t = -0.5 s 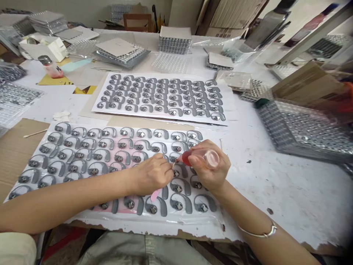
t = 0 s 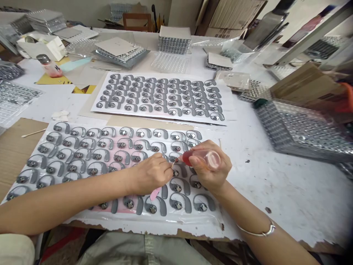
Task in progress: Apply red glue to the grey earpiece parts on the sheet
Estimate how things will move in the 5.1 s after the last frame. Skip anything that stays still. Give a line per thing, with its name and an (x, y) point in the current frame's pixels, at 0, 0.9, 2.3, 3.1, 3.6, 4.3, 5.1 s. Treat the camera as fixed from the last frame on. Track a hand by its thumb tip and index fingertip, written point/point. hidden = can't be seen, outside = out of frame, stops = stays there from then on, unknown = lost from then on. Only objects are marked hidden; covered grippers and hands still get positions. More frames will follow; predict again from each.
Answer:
red glue squeeze bottle: (201, 159) (201, 160) (205, 162) (203, 164) (202, 164) (200, 167) (200, 168)
pink tweezers: (159, 189) (158, 187) (159, 183) (159, 179) (160, 166) (159, 159) (159, 158)
left hand: (170, 169)/(165, 176) (169, 170)/(165, 175) (167, 170)/(163, 175) (164, 170)/(167, 174) (166, 165)/(171, 169) (167, 163)/(170, 165) (167, 162)/(169, 165)
right hand: (189, 155)/(194, 152) (189, 157)/(193, 157) (192, 158)/(196, 158) (191, 159)/(195, 162) (189, 161)/(195, 162) (188, 164)/(191, 165) (189, 165)/(192, 165)

